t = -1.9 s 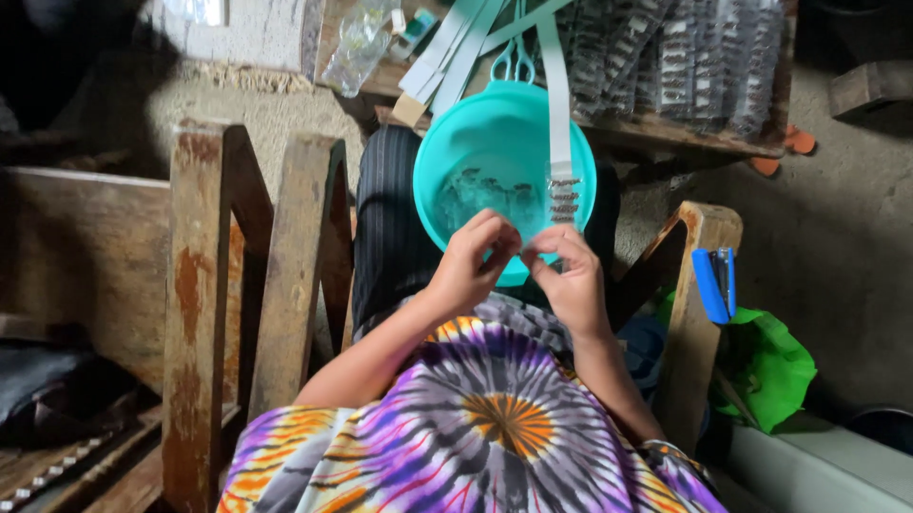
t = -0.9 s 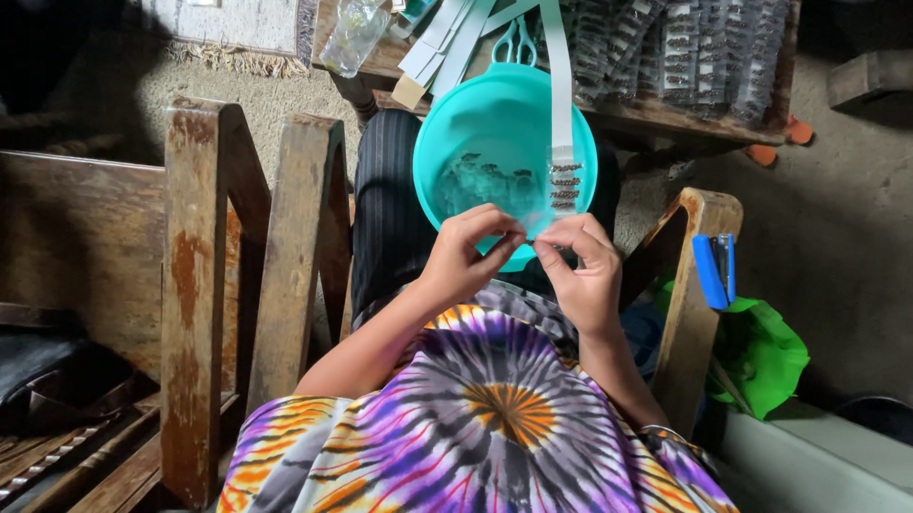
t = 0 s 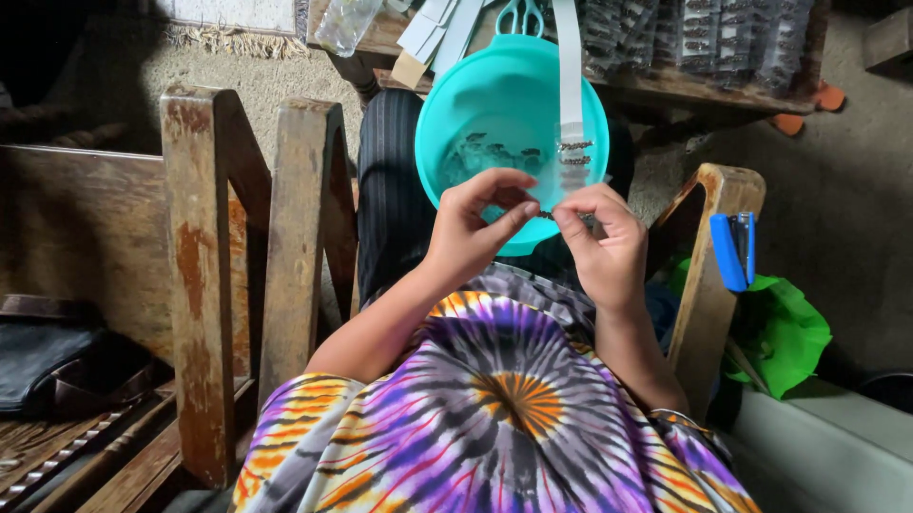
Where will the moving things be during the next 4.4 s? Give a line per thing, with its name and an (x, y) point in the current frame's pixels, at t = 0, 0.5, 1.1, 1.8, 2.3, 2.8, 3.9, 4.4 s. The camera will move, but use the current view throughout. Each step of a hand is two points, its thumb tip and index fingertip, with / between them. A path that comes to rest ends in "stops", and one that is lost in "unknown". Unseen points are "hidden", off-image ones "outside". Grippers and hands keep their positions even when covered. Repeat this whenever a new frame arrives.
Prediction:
small clear packet of dark spice: (545, 211) (531, 213) (544, 222) (545, 219) (538, 227) (542, 224) stops
left hand: (537, 208)/(535, 183) (531, 199)/(525, 164) (540, 204)/(551, 199) (536, 210)/(541, 207) (528, 209)/(534, 198) (535, 215)/(541, 204) (536, 223)/(542, 226) (536, 213)/(540, 216)
right hand: (556, 206)/(557, 212) (542, 215)/(556, 191) (559, 209)/(570, 204) (556, 214)/(558, 211) (555, 216)/(559, 211) (556, 216)/(561, 212) (568, 220)/(567, 226) (559, 221)/(558, 211)

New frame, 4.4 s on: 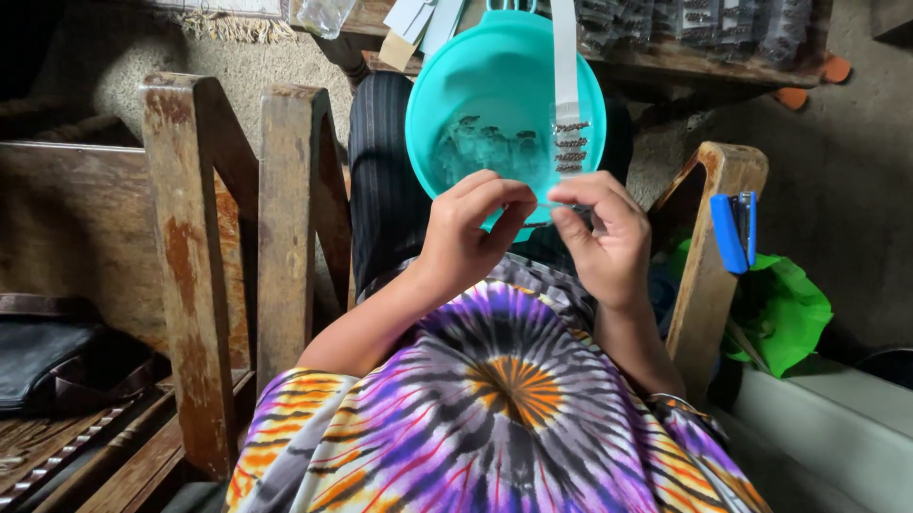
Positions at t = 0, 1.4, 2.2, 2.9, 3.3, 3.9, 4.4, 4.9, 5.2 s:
left hand: (529, 198)/(533, 202) (548, 206)/(549, 187) (527, 199)/(540, 204) (533, 198)/(544, 193) (533, 203)/(550, 196) (533, 204)/(544, 196) (535, 207)/(541, 208) (515, 206)/(524, 199) (536, 206)/(541, 210)
right hand: (553, 206)/(553, 195) (579, 199)/(580, 203) (559, 210)/(562, 217) (557, 199)/(562, 183) (553, 203)/(551, 196) (552, 203)/(556, 202) (551, 204)/(552, 204) (592, 189)/(587, 202) (557, 211)/(557, 192)

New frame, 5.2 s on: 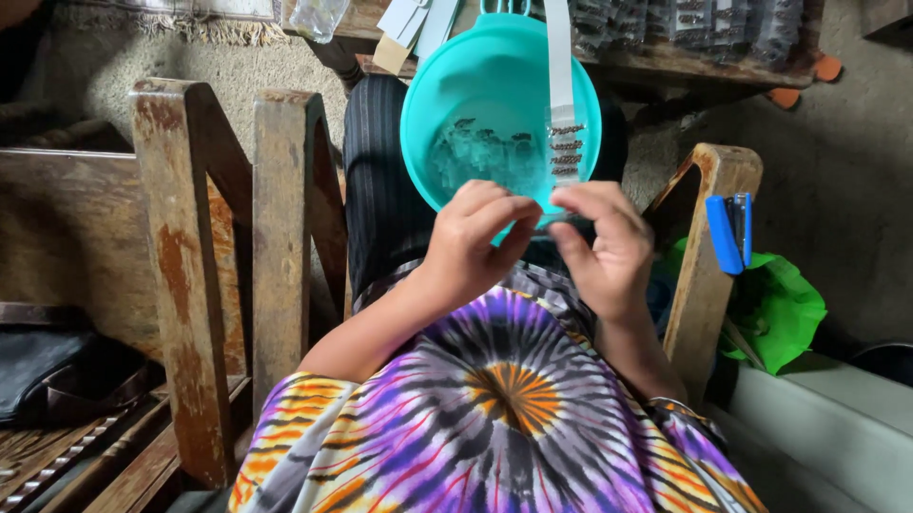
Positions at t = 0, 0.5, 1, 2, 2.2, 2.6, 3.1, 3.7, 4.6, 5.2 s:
white cardboard strip with packets: (561, 90) (561, 90) (561, 90) (608, 108) (640, 117) (653, 126) (661, 135) (662, 145) (660, 128) (650, 133)
small clear packet of dark spice: (546, 228) (575, 215) (615, 222) (603, 236) (617, 228) (610, 203) (604, 216) (596, 223) (591, 204) (592, 206)
left hand: (532, 213)/(538, 217) (521, 195)/(515, 205) (551, 116)/(541, 86) (575, 160)/(608, 125) (574, 179)/(622, 156) (584, 217)/(629, 173) (586, 235)/(639, 179) (583, 236)/(627, 182) (578, 204)/(597, 180) (580, 184)/(593, 181)
right hand: (554, 218)/(554, 199) (587, 204)/(591, 208) (639, 215)/(638, 220) (626, 229)/(628, 232) (647, 218)/(650, 221) (633, 199)/(639, 199) (627, 202)/(679, 169) (616, 209)/(673, 172) (611, 198)/(680, 153) (609, 191)/(676, 152)

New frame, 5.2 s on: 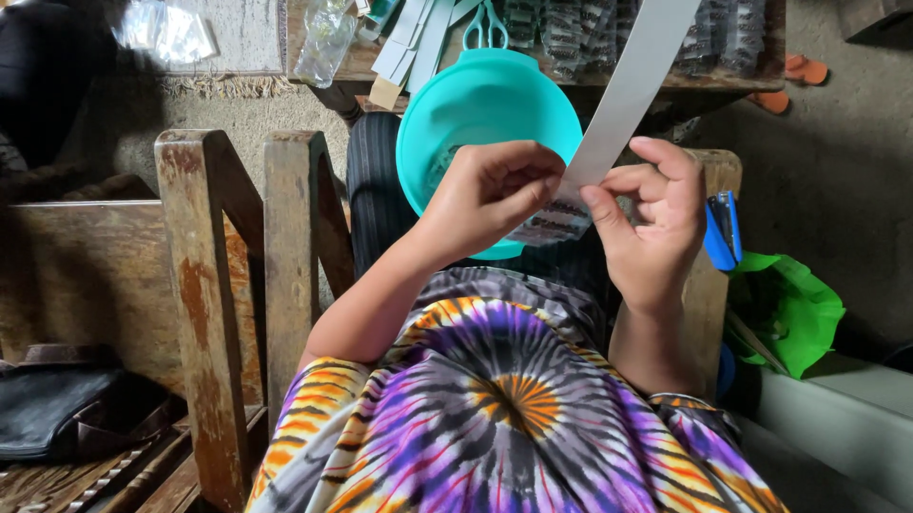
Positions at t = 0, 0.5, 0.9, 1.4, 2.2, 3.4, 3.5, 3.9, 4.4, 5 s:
blue stapler: (722, 229) (722, 229) (722, 229) (722, 229) (715, 214) (569, 200) (566, 200) (567, 205) (558, 213) (665, 161)
white cardboard strip with packets: (611, 128) (606, 124) (606, 125) (608, 126) (558, 120) (609, 123) (610, 124) (628, 139) (648, 202) (523, 110)
small clear packet of dark spice: (569, 200) (566, 199) (565, 200) (565, 200) (527, 184) hidden hidden hidden hidden (512, 149)
left hand: (555, 180)/(566, 176) (554, 186)/(563, 175) (556, 184)/(565, 170) (551, 186)/(559, 175) (522, 167)/(520, 167) (522, 178)/(535, 174) (520, 178)/(533, 173) (558, 238)/(548, 164) (563, 246)/(552, 188) (512, 185)/(517, 138)
right hand: (585, 186)/(639, 145) (582, 183)/(633, 140) (581, 182)/(635, 141) (583, 183)/(634, 143) (684, 212)/(742, 200) (523, 213)/(566, 178) (525, 214)/(566, 183) (532, 218)/(571, 187) (533, 227)/(561, 192) (631, 166)/(676, 139)

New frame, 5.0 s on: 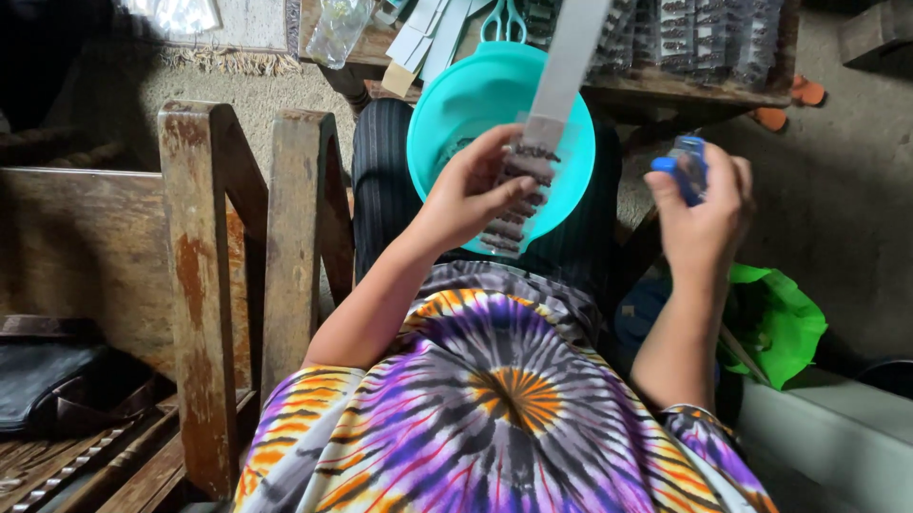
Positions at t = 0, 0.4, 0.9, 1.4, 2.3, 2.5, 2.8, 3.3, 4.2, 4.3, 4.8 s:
blue stapler: (683, 170) (727, 217) (732, 229) stops
white cardboard strip with packets: (551, 108) (540, 102) (526, 97) (541, 91) (523, 118) (535, 112) (569, 79) stops
small clear packet of dark spice: (536, 147) (531, 140) (527, 130) (547, 116) (534, 142) (546, 139) (574, 97) stops
left hand: (534, 183)/(541, 137) (527, 177)/(535, 131) (527, 165)/(526, 117) (535, 153)/(518, 99) (520, 152)/(521, 141) (535, 155)/(540, 142) (556, 129)/(566, 116) (476, 158)/(481, 154) (458, 163)/(465, 164) (456, 162)/(463, 166) (518, 200)/(519, 198)
right hand: (650, 173)/(695, 149) (701, 209)/(742, 211) (634, 216)/(647, 178) (576, 209)/(589, 177) (575, 211)/(577, 198) (584, 209)/(581, 204) (598, 188)/(595, 183) (598, 187)/(603, 178) (605, 199)/(606, 192) (604, 200)/(606, 194) (539, 227)/(565, 190)

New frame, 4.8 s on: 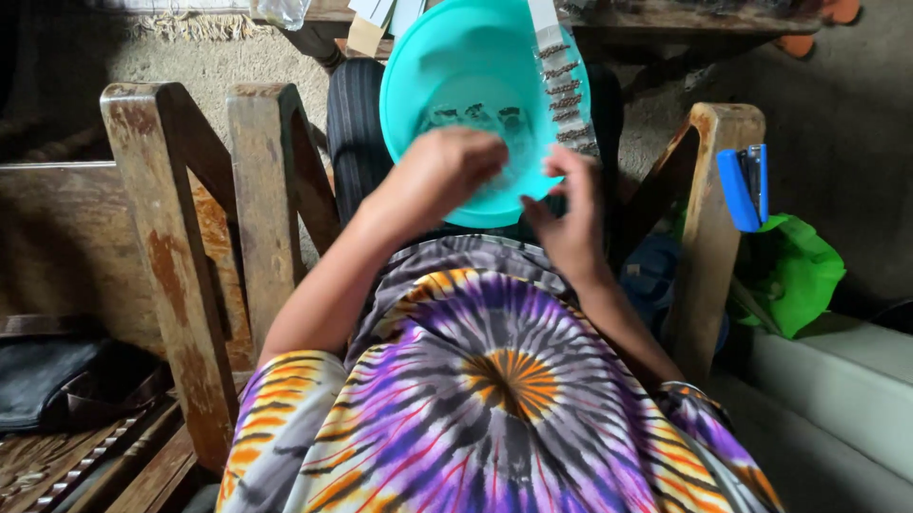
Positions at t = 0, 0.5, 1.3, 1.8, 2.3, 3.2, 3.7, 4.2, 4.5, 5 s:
small clear packet of dark spice: (502, 168) (518, 186) (512, 180) (521, 190) (522, 192) (534, 194) (525, 200) (522, 198) (524, 197) (530, 207)
left hand: (498, 171)/(498, 168) (512, 195)/(512, 188) (518, 193)/(512, 151) (513, 194)/(498, 151) (514, 191)/(502, 133) (524, 199)/(508, 114) (515, 180)/(499, 172) (509, 181)/(520, 174) (503, 182)/(514, 178) (518, 188)/(518, 177)
right hand: (526, 197)/(551, 155) (520, 185)/(521, 185) (527, 188)/(530, 187) (526, 190)/(531, 193) (536, 185)/(537, 185) (553, 169)/(597, 162) (540, 183)/(550, 183) (537, 188)/(554, 174) (536, 186)/(545, 183) (555, 191)/(570, 181)

